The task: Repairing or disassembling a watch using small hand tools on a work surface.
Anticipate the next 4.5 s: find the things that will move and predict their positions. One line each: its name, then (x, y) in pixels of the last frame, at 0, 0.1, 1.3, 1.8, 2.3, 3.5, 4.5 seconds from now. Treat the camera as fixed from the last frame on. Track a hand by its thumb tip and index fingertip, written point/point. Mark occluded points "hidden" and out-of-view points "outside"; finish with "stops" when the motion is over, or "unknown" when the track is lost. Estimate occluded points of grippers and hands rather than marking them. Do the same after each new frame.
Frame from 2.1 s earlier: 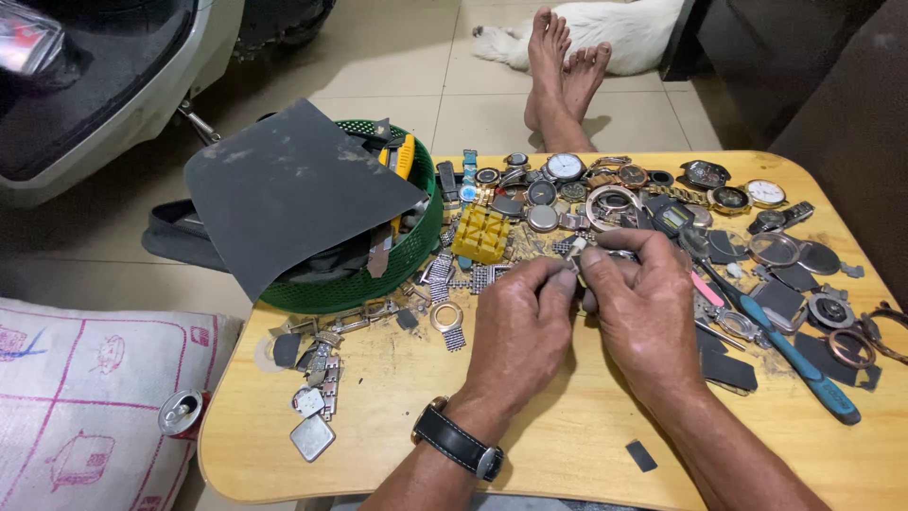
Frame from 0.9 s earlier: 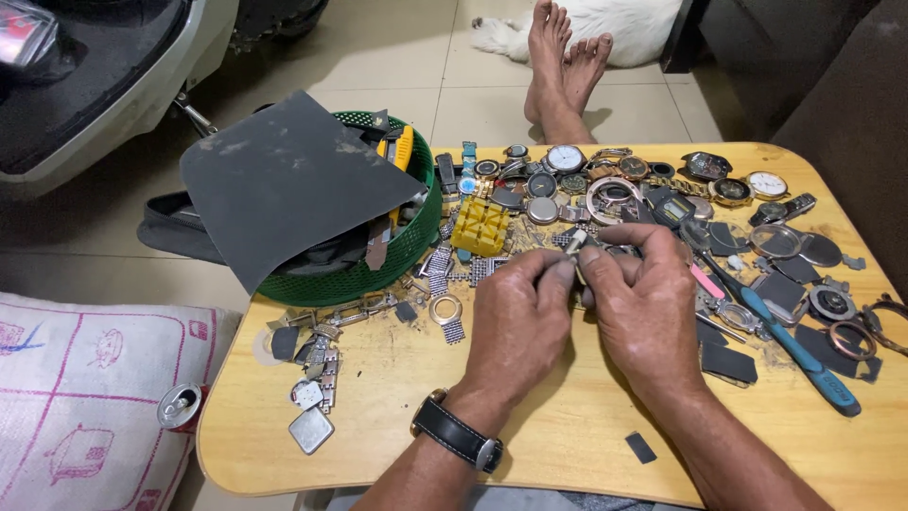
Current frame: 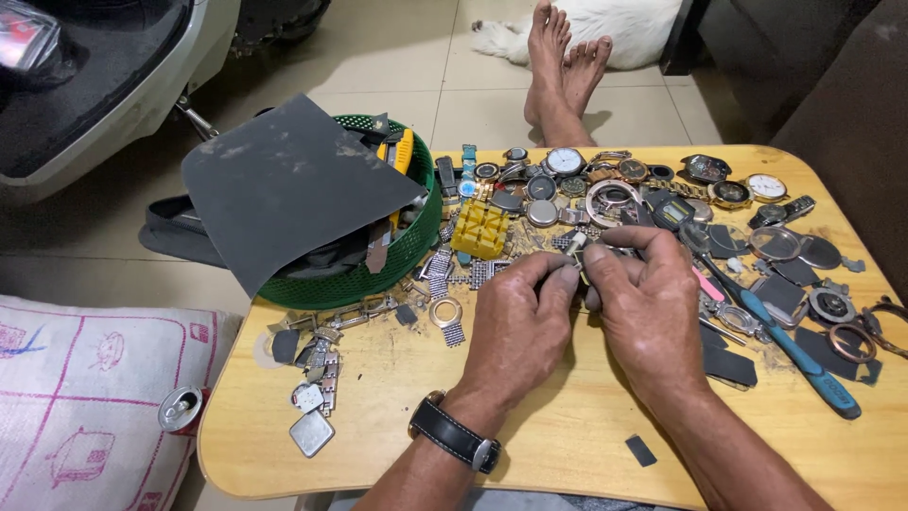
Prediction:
right hand: (595, 253)/(609, 234) (593, 245)/(610, 226) (594, 250)/(604, 234) (593, 254)/(590, 239) (591, 249)/(601, 236) (587, 250)/(600, 235) (596, 247)/(617, 225)

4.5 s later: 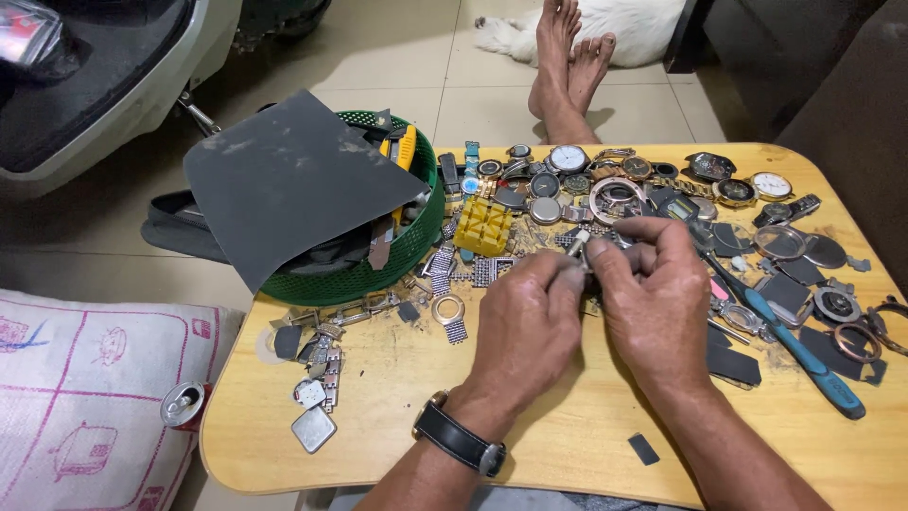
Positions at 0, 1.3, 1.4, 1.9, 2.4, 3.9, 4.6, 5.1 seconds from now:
right hand: (599, 245)/(620, 223) (590, 246)/(613, 226) (597, 239)/(617, 223) (595, 249)/(601, 241) (594, 249)/(610, 232) (592, 254)/(611, 237) (593, 248)/(605, 240) (591, 255)/(592, 234)

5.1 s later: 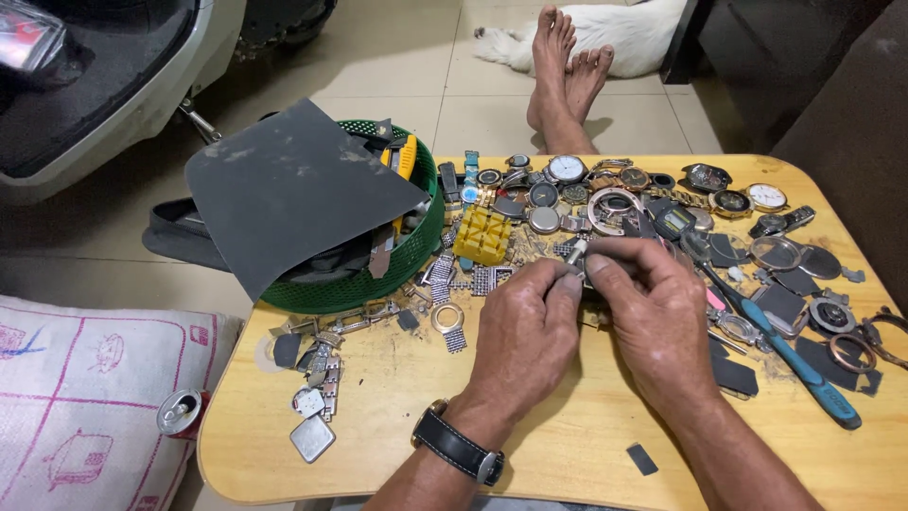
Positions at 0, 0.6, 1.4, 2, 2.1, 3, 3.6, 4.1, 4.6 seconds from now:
right hand: (590, 265)/(591, 245) (589, 257)/(620, 237) (586, 262)/(617, 244) (590, 258)/(612, 251) (599, 251)/(620, 246) (598, 254)/(618, 243) (600, 255)/(611, 245) (595, 259)/(604, 249) (601, 260)/(592, 251)

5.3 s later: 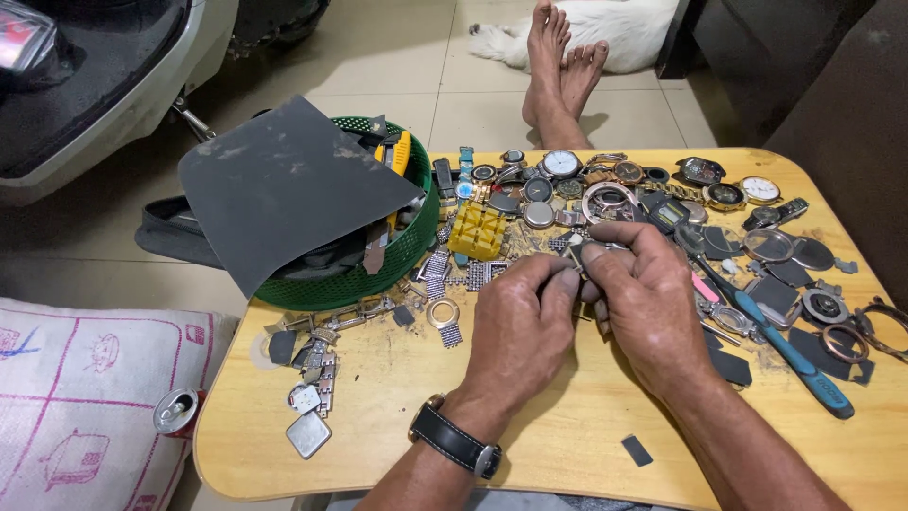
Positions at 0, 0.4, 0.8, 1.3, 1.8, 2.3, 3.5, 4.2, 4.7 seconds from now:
small folded sandpaper piece: (580, 260) (582, 259) (583, 257) (582, 249) (581, 255) (600, 245) (581, 265) stops
right hand: (593, 252)/(597, 233) (594, 249)/(600, 236) (592, 246)/(598, 234) (595, 232)/(597, 250) (594, 241)/(603, 230) (617, 232)/(625, 225) (589, 248)/(587, 242) stops

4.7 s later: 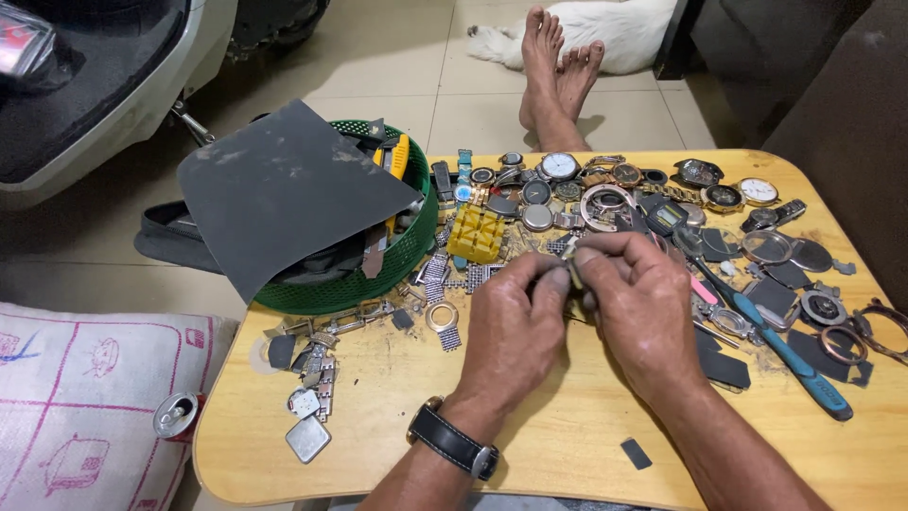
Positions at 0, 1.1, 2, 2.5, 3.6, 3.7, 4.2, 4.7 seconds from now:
small folded sandpaper piece: (575, 273) (581, 261) (576, 266) (571, 273) (607, 249) (613, 249) (605, 252) (578, 268)
left hand: (557, 279)/(573, 276) (565, 281)/(581, 277) (556, 271)/(571, 285) (559, 275)/(581, 279) (549, 263)/(568, 272) (553, 252)/(563, 263) (570, 271)/(591, 284) (555, 271)/(581, 272)
right hand: (582, 258)/(579, 245) (593, 241)/(593, 232) (583, 253)/(582, 239) (582, 258)/(581, 247) (626, 228)/(629, 221) (634, 228)/(635, 223) (622, 233)/(625, 225) (582, 252)/(582, 237)

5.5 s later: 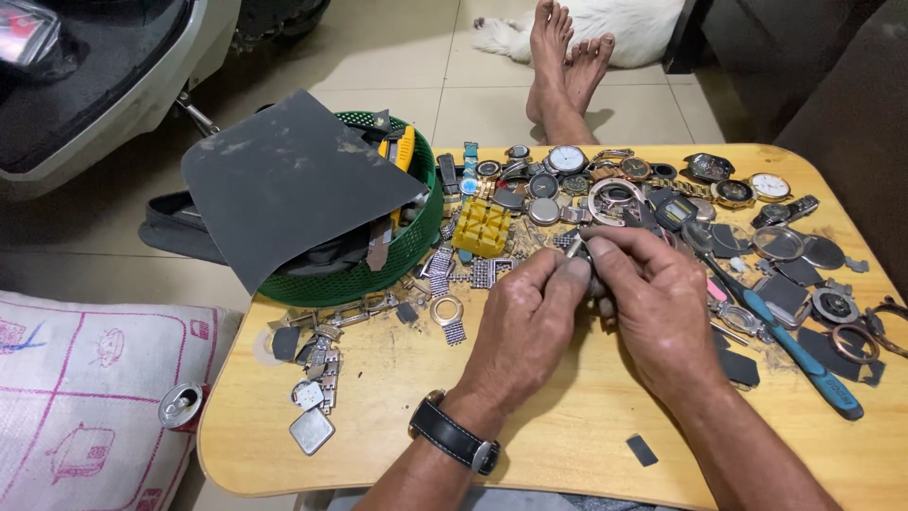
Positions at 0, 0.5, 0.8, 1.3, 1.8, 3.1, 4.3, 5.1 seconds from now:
small folded sandpaper piece: (589, 255) (578, 272) (585, 266) (575, 267) (578, 257) (586, 253) (592, 257) (595, 252)
left hand: (570, 270)/(589, 288) (550, 270)/(574, 282) (560, 273)/(577, 284) (553, 271)/(568, 280) (549, 270)/(567, 282) (550, 259)/(569, 277) (547, 272)/(573, 273) (560, 269)/(588, 273)
right hand: (593, 245)/(589, 232) (584, 259)/(580, 241) (586, 258)/(585, 240) (584, 246)/(573, 251) (588, 260)/(589, 247) (603, 244)/(602, 236) (608, 246)/(601, 238) (603, 242)/(609, 238)

